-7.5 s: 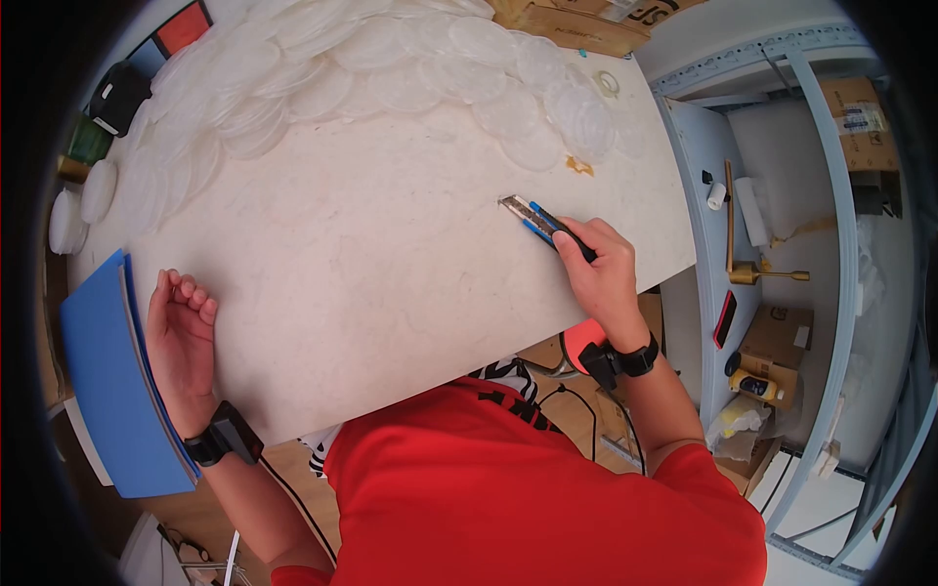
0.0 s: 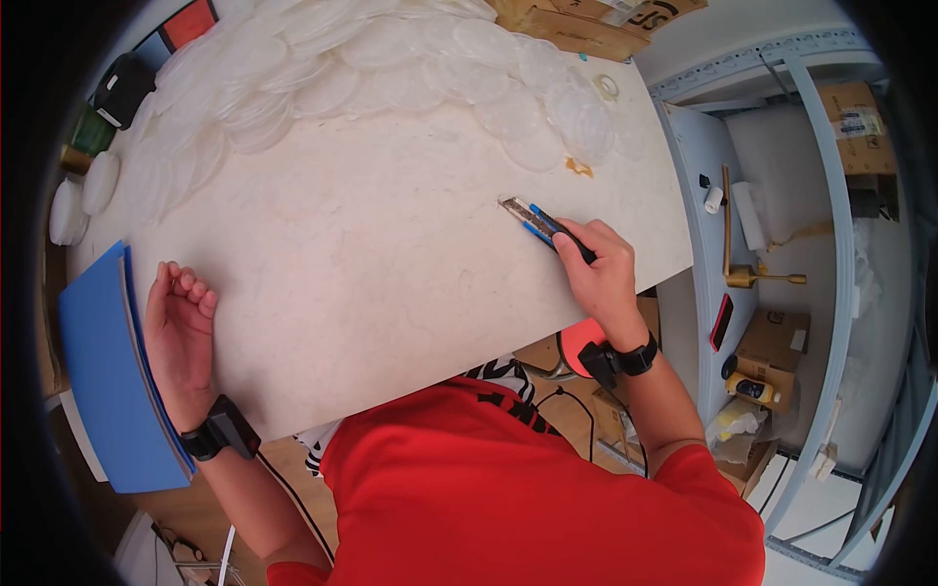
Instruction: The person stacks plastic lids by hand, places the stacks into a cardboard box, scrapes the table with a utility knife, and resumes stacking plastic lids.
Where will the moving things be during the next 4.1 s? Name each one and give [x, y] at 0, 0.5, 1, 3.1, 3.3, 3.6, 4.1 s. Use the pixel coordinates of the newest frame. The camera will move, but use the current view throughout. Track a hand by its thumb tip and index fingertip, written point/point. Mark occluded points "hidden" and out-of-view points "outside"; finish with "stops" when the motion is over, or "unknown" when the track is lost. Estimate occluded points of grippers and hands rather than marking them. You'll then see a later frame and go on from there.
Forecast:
blue and black utility knife: [548, 230] [549, 231] [549, 231] [548, 224] [543, 227] [546, 230] [571, 247]
right hand: [560, 237]/[560, 221] [560, 236]/[559, 223] [561, 236]/[559, 223] [559, 233]/[559, 219] [558, 234]/[557, 218] [558, 238]/[557, 222] [582, 258]/[586, 240]

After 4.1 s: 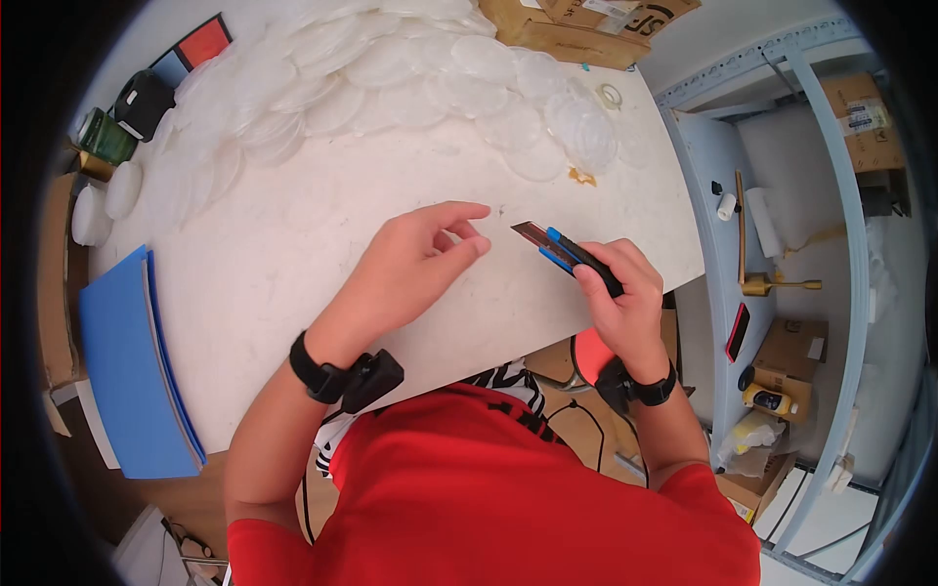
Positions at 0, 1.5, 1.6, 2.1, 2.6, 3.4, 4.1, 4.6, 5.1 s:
blue and black utility knife: [569, 255] [667, 211] [664, 212] [655, 207] [658, 228] stops
left hand: [478, 240]/[480, 216] [359, 176]/[361, 167] [333, 178]/[340, 177] [196, 214]/[216, 226] [95, 355]/[104, 338] [108, 394]/[95, 397] [113, 315]/[108, 302] [179, 247]/[190, 240] [161, 245]/[175, 249]
right hand: [580, 266]/[583, 248] [669, 225]/[678, 212] [661, 228]/[673, 213] [660, 209]/[672, 199] [562, 217]/[565, 205] [515, 220]/[514, 214] [584, 153]/[595, 136] [590, 161]/[616, 128] [582, 150]/[600, 132]

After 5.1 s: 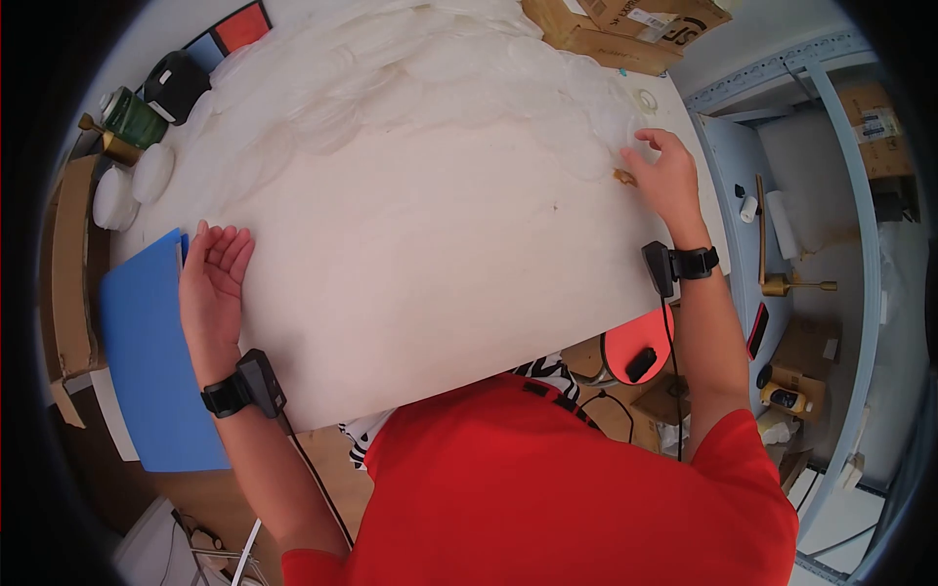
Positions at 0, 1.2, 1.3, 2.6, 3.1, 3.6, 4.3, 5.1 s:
left hand: [201, 227]/[218, 231] [601, 365]/[597, 285] [619, 437]/[630, 390] [202, 167]/[218, 171] [170, 203]/[178, 179] [113, 241]/[139, 225] [141, 223]/[158, 212] [213, 168]/[233, 162]
right hand: [625, 152]/[641, 136] [672, 291]/[671, 288] [691, 294]/[690, 291] [710, 239]/[718, 221] [701, 222]/[708, 202] [682, 166]/[699, 151] [673, 170]/[682, 157] [455, 138]/[449, 176]

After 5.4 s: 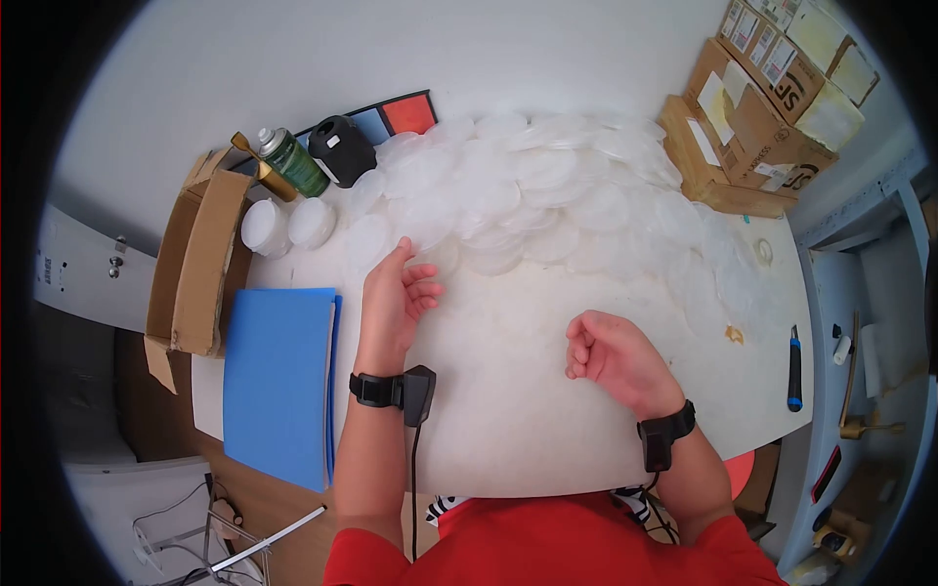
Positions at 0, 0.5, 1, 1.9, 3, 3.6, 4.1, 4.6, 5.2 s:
translucent round plastic lid: hidden [426, 287] [560, 320] [554, 344] [567, 353] [571, 358] [561, 349] [535, 324] [536, 321]
left hand: [404, 240]/[418, 250] [400, 301]/[405, 315] [539, 331]/[545, 332] [550, 348]/[554, 346] [562, 354]/[559, 351] [567, 374]/[564, 366] [557, 355]/[559, 353] [523, 316]/[536, 312] [522, 314]/[537, 307]
right hand: [591, 310]/[576, 336] [577, 329]/[561, 347] [568, 332]/[558, 339] [581, 331]/[578, 330] [571, 341]/[563, 336] [572, 349]/[566, 338] [575, 335]/[569, 316] [703, 257]/[722, 232] [699, 253]/[734, 202]

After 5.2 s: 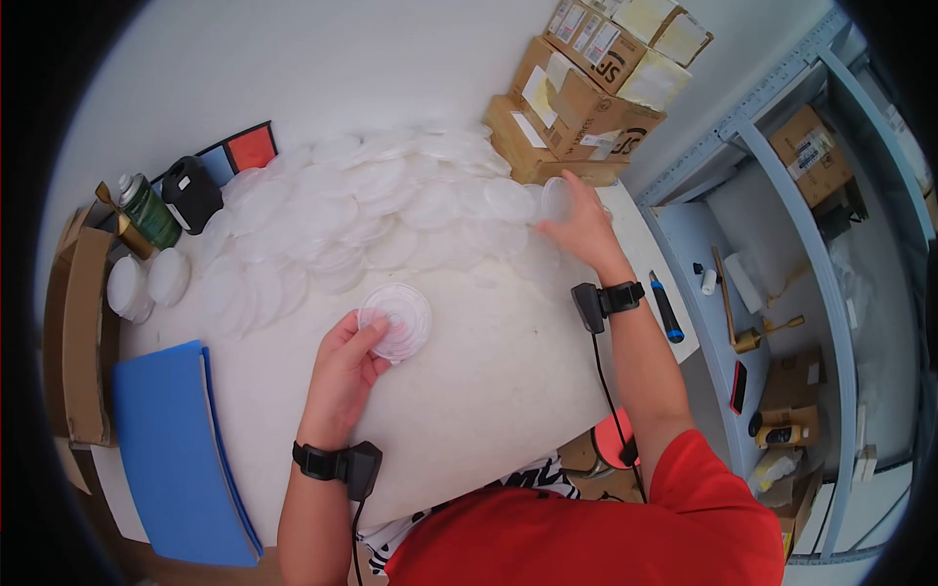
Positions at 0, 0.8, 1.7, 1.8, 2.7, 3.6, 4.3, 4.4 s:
translucent round plastic lid: [394, 321] [408, 330] [400, 336] [400, 337] [403, 325] [418, 331] stops
translucent round plastic lid: [555, 201] [408, 317] [400, 327] [399, 328] [403, 322] [418, 329] stops
left hand: [379, 317]/[393, 308] [369, 306]/[401, 311] [374, 313]/[395, 309] [375, 313]/[394, 309] [372, 308]/[393, 309] [396, 326]/[413, 329] [406, 331]/[416, 339] [403, 330]/[414, 336]
right hand: [539, 227]/[565, 175] [420, 360]/[394, 278] [441, 294]/[446, 309] [442, 302]/[448, 320] [447, 319]/[450, 329] [443, 310]/[437, 318] [443, 311]/[438, 315] [439, 317]/[433, 314]

